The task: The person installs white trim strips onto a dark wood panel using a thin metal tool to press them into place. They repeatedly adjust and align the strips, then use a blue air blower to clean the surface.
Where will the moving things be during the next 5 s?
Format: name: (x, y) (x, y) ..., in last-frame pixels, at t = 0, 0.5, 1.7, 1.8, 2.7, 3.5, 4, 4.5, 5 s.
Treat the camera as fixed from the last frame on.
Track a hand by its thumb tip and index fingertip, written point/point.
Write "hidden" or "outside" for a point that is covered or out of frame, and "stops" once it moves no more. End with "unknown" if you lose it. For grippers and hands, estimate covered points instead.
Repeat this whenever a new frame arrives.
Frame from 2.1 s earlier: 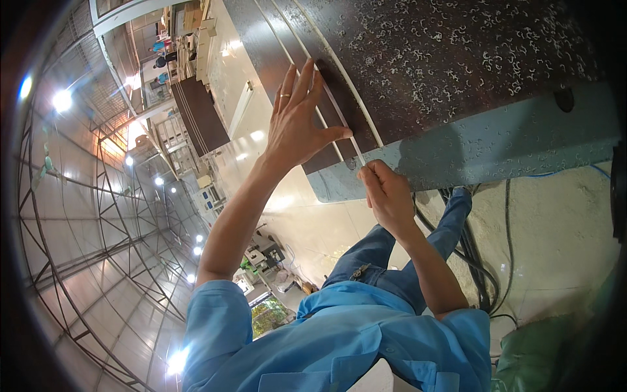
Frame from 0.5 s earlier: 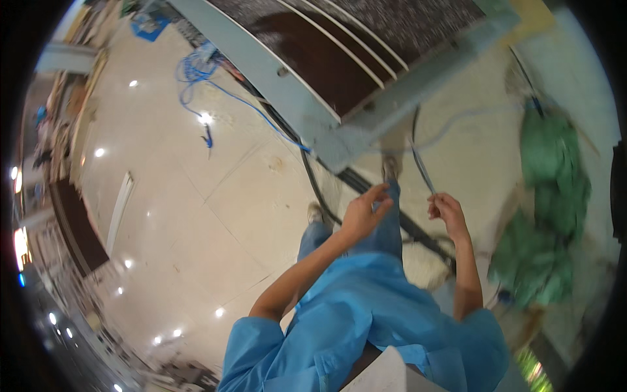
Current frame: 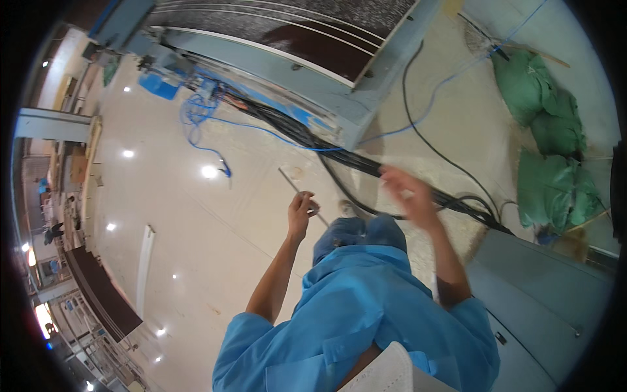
thin metal tool: (302, 195) (271, 259) (226, 304) (231, 297) (224, 303) (223, 242) (210, 242) (182, 260) (193, 250)
blue air blow gun with hose: (226, 171) (226, 171) (226, 171) (226, 171) (226, 171) (230, 172) (217, 220) (225, 270) (283, 325)
left hand: (307, 197)/(313, 198) (274, 257)/(277, 258) (226, 303)/(231, 302) (232, 298)/(235, 296) (225, 303)/(227, 300) (222, 241)/(226, 241) (210, 246)/(214, 246) (183, 261)/(187, 261) (194, 258)/(199, 258)

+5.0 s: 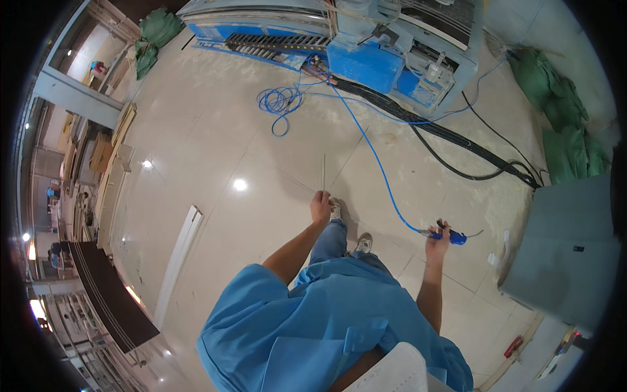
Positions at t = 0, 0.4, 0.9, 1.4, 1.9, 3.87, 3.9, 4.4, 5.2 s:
thin metal tool: (324, 184) (285, 206) (220, 220) (255, 212) (294, 203) (353, 158) (360, 151) (378, 159) hidden
blue air blow gun with hose: (453, 237) (404, 197) (215, 230) (442, 205) (484, 149) (430, 96) (435, 103) (435, 95) (408, 164)
left hand: (325, 193)/(329, 196) (286, 210)/(291, 212) (235, 232)/(241, 233) (281, 279)/(281, 281) (293, 209)/(297, 212) (354, 153)/(355, 153) (358, 146)/(360, 145) (379, 156)/(381, 155) (392, 234)/(392, 235)
right hand: (451, 227)/(444, 221) (404, 182)/(388, 179) (210, 228)/(199, 251) (435, 200)/(414, 196) (480, 145)/(464, 151) (435, 99)/(441, 102) (436, 101)/(441, 103) (443, 98)/(446, 97) (412, 171)/(418, 163)

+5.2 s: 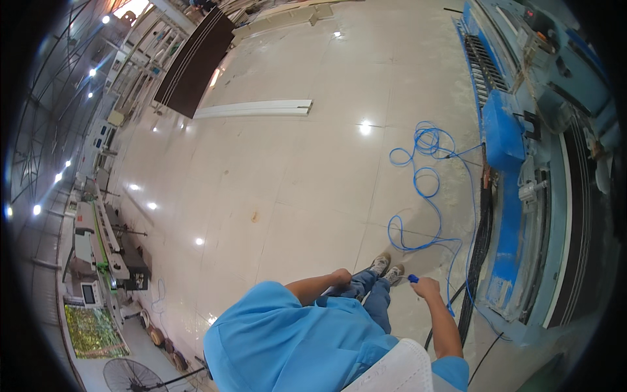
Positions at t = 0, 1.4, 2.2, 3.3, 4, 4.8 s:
thin metal tool: hidden (454, 242) (411, 237) (429, 240) (449, 226) (426, 213)
blue air blow gun with hose: (414, 280) (541, 334) (571, 272) (569, 268) (501, 339) (551, 247)
left hand: (345, 284)/(345, 285) (450, 247)/(451, 244) (405, 243)/(405, 241) (422, 247)/(422, 244) (446, 229)/(446, 228) (424, 216)/(424, 214)
right hand: (410, 286)/(421, 291) (545, 328)/(538, 324) (573, 269)/(566, 273) (571, 264)/(563, 267) (504, 339)/(493, 341) (553, 244)/(543, 250)

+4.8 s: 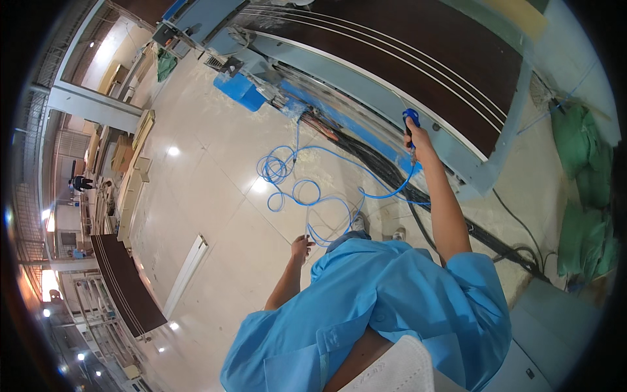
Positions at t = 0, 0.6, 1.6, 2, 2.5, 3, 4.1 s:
thin metal tool: (307, 233) (288, 228) (290, 210) (292, 187) (279, 199) (273, 232) (402, 181)
blue air blow gun with hose: (410, 120) (402, 71) (443, 65) (486, 116) (378, 86) (373, 119) (483, 199)
left hand: (307, 239)/(308, 235) (289, 235)/(292, 233) (291, 217)/(293, 217) (292, 190)/(294, 190) (279, 205)/(283, 204) (273, 237)/(278, 237) (386, 192)/(388, 191)
right hand: (408, 116)/(407, 132) (403, 67)/(398, 77) (442, 57)/(435, 60) (486, 109)/(477, 110) (374, 86)/(378, 100) (374, 118)/(371, 131) (479, 198)/(470, 205)

